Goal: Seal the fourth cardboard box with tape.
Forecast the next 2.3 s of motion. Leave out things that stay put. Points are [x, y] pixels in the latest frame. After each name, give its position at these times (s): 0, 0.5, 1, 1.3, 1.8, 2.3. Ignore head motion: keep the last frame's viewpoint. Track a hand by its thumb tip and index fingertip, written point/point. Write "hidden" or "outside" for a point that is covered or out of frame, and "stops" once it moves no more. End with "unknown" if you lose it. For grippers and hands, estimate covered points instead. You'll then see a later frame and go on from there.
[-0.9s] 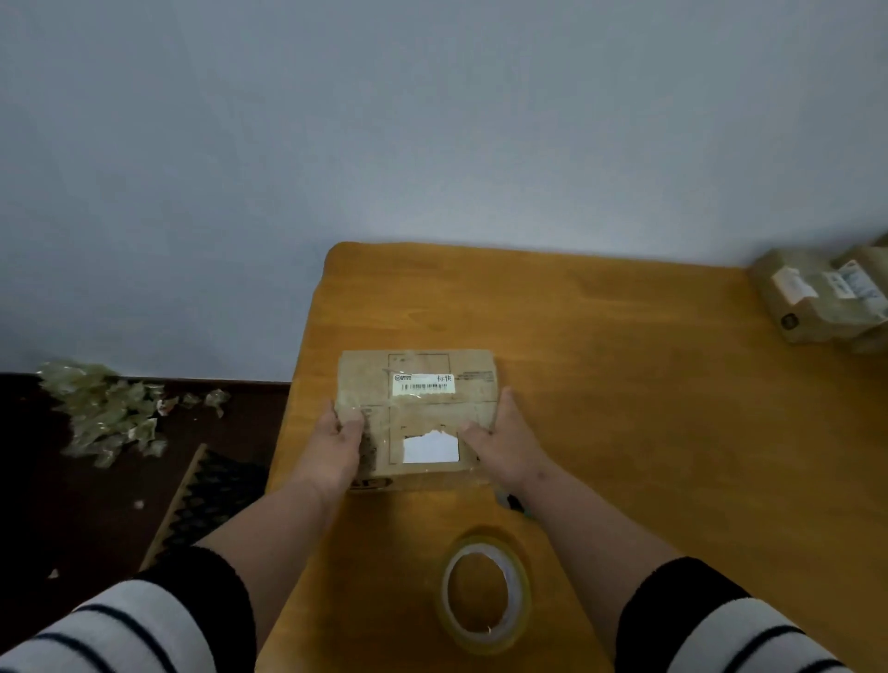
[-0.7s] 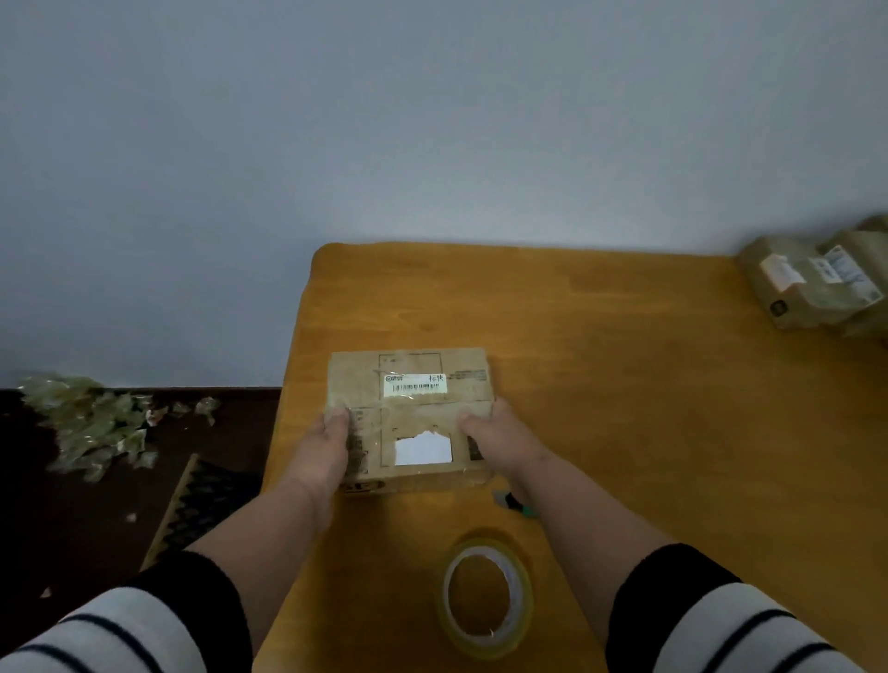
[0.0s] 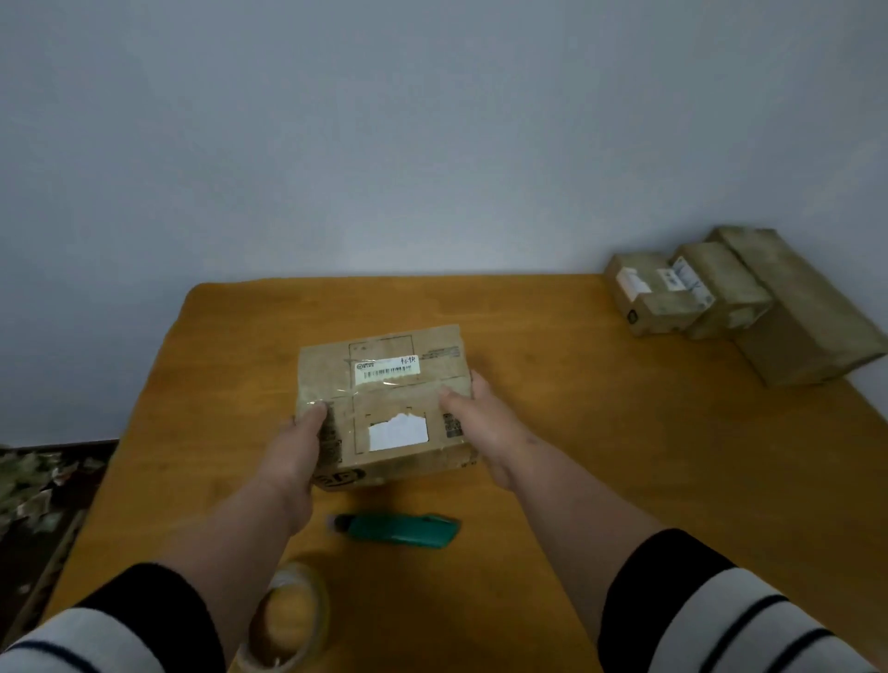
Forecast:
cardboard box with SF logo and white labels: [387, 405] [513, 410] [602, 390] [620, 395] [710, 373] [741, 353]
left hand: [324, 405]/[324, 420] [453, 400]/[442, 401] [570, 401]/[539, 374] [574, 410]/[561, 396] [667, 388]/[646, 371] [708, 369]/[681, 350]
right hand: [441, 389]/[439, 375] [568, 403]/[572, 401] [653, 382]/[659, 368] [674, 412]/[661, 409] [769, 384]/[757, 374] [789, 361]/[805, 372]

